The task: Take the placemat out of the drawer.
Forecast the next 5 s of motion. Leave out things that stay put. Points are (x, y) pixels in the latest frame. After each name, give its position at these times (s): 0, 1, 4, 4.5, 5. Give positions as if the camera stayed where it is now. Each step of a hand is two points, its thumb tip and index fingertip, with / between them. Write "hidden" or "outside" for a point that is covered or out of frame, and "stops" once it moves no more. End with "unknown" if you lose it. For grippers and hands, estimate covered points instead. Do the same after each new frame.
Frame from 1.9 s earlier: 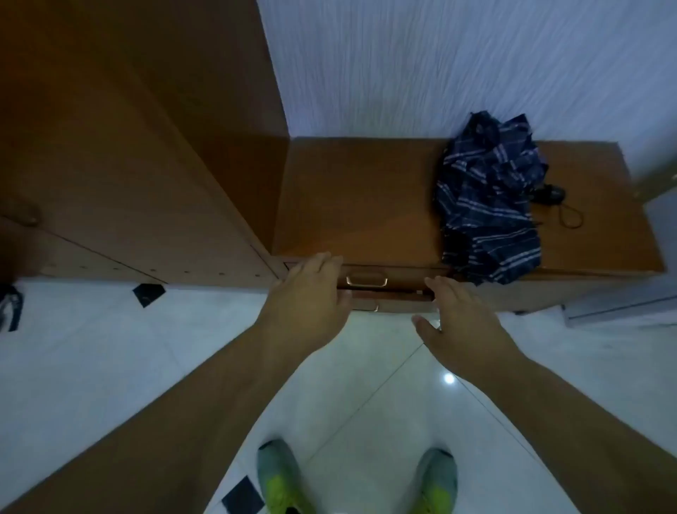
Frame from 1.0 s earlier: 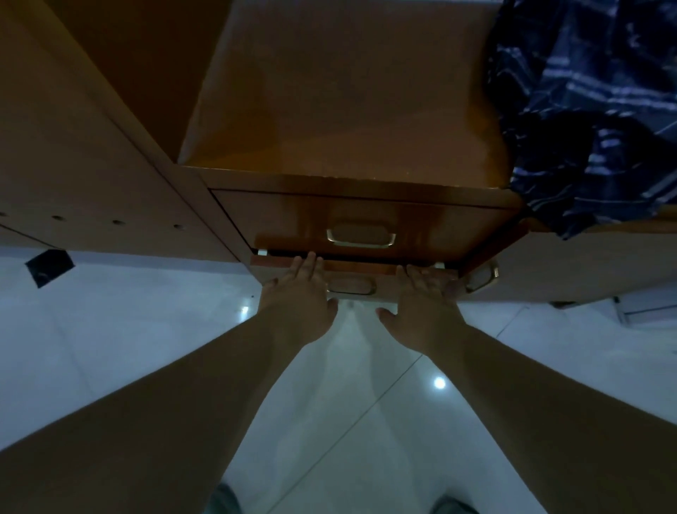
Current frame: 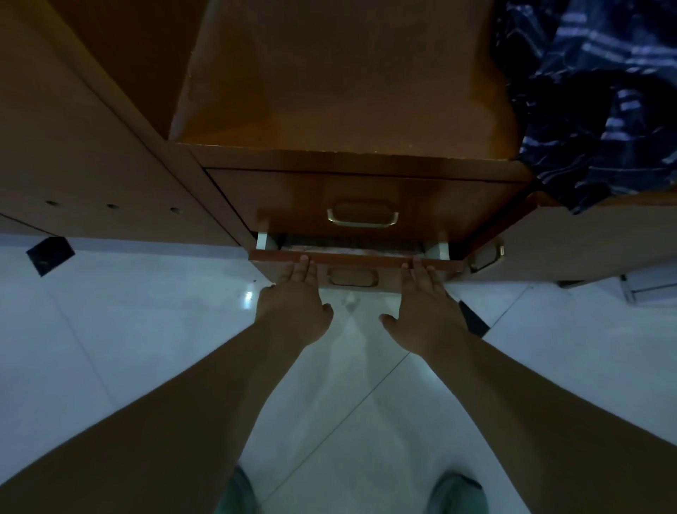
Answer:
wooden drawer with brass handle: (355, 267) (353, 310) (350, 250) stops
pink floral placemat: (354, 250) (354, 250) (345, 260) stops
left hand: (329, 299)/(310, 255) (322, 349)/(306, 298) (295, 273)/(292, 264) unknown
right hand: (379, 309)/(408, 257) (376, 360)/(410, 302) (404, 308)/(399, 296) (394, 299)/(396, 303) (395, 304)/(394, 296)

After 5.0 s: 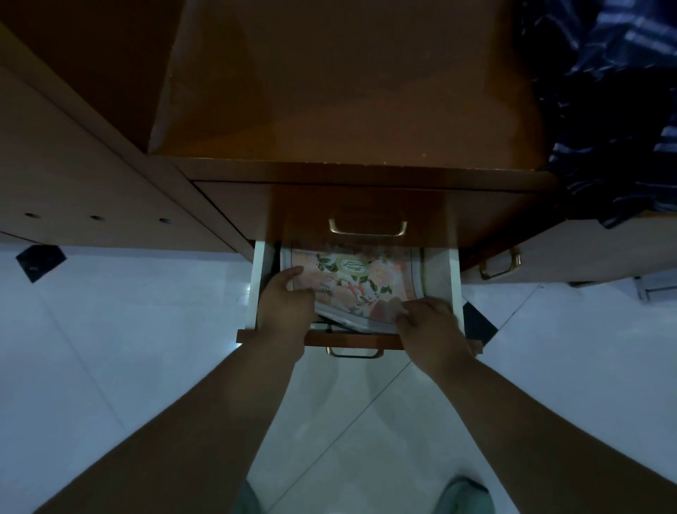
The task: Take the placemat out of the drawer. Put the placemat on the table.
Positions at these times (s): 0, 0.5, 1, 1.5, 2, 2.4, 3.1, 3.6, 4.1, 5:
pink floral placemat: (352, 276) (345, 309) (353, 327) (358, 342) (367, 354) (381, 374) hidden hidden hidden hidden
left hand: (308, 297)/(305, 270) (261, 334)/(262, 286) (324, 391)/(302, 329) (282, 355)/(273, 334) (302, 350)/(306, 322) (302, 370)/(295, 301) unknown
right hand: (403, 316)/(401, 306) (411, 313)/(422, 311) (430, 339)/(445, 328) (423, 371)/(418, 339) (439, 365)/(436, 325) (466, 376)/(472, 322) unknown

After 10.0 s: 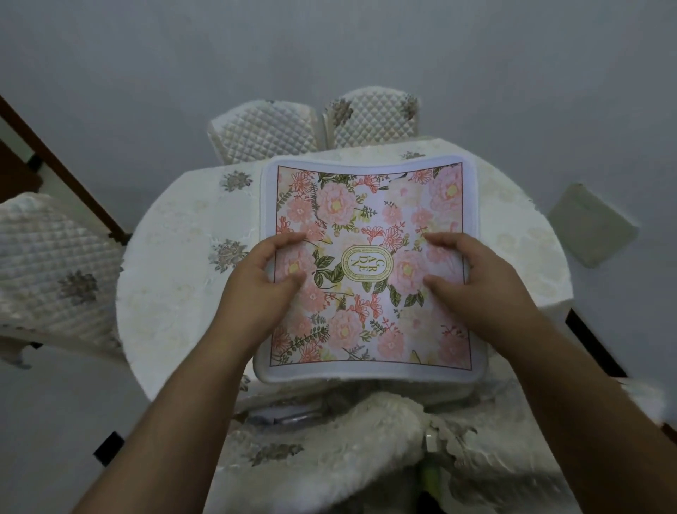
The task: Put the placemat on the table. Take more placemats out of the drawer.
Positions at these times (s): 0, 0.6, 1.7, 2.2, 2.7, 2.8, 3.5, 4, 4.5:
pink floral placemat: (367, 266) (406, 216) (366, 212) stops
left hand: (303, 268)/(304, 232) (352, 231)/(347, 201) (348, 238)/(318, 229) (347, 260)/(329, 246) (345, 260)/(332, 248) (345, 261)/(332, 248) (350, 248)/(338, 244) (352, 189)/(336, 184) (347, 264)/(308, 246)
right hand: (429, 275)/(431, 234) (463, 223)/(445, 191) (401, 234)/(405, 217) (397, 250)/(408, 232) (399, 252)/(404, 234) (398, 253)/(404, 235) (396, 241)/(401, 229) (402, 191)/(407, 176) (424, 238)/(407, 205)

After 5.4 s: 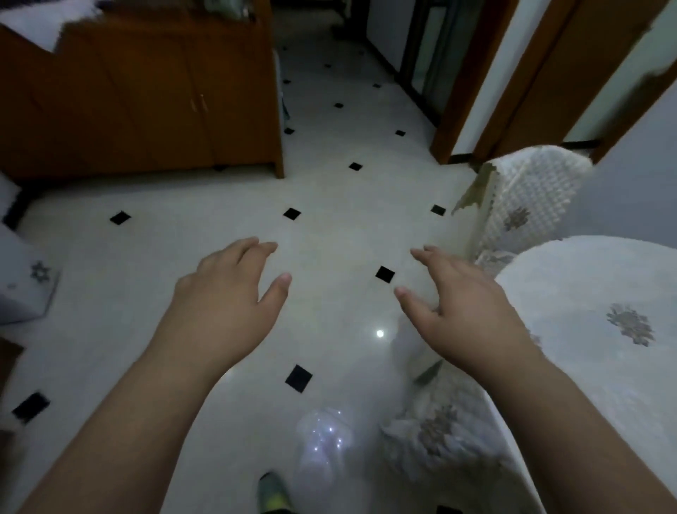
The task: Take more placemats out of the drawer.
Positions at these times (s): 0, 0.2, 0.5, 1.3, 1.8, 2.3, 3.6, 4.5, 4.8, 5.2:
left hand: (284, 268)/(271, 235) (170, 252)/(163, 226) (36, 255)/(29, 234) outside outside outside outside outside outside outside
right hand: (402, 286)/(416, 248) (283, 252)/(301, 215) (156, 229)/(172, 193) outside outside outside outside outside outside outside

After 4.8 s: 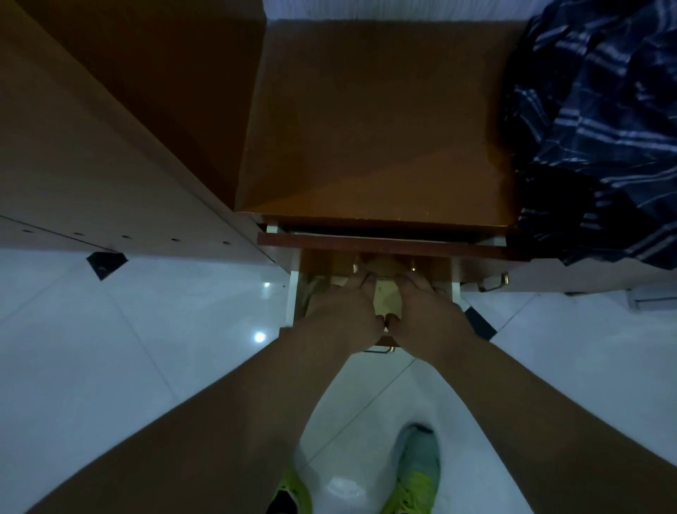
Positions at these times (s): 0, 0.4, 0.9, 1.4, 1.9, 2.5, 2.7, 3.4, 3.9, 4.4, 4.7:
wooden drawer with brass handle: (384, 252) (386, 274) (385, 287) (384, 345) (383, 347) (383, 347) (383, 347) (383, 347) (383, 347) (383, 347) hidden
stack of white floral placemats: hidden (370, 248) (370, 248) (370, 248) (370, 248) (375, 282) (377, 279) (383, 287) (388, 352) (400, 381) (446, 441)
left hand: (383, 316)/(374, 272) (346, 292)/(348, 260) (330, 282)/(320, 269) (330, 323)/(315, 297) (326, 321)/(318, 288) (330, 289)/(328, 297) (313, 289)/(320, 288) (294, 282)/(300, 270) (280, 353)/(306, 308) (299, 371)/(317, 329) (285, 396)/(307, 349)
right hand: (388, 315)/(392, 275) (430, 294)/(430, 263) (440, 284)/(445, 267) (443, 327)/(451, 306) (418, 315)/(434, 299) (440, 309)/(446, 286) (446, 303)/(446, 279) (450, 305)/(466, 271) (485, 362)/(471, 336) (489, 409)/(458, 353) (509, 391)/(503, 362)

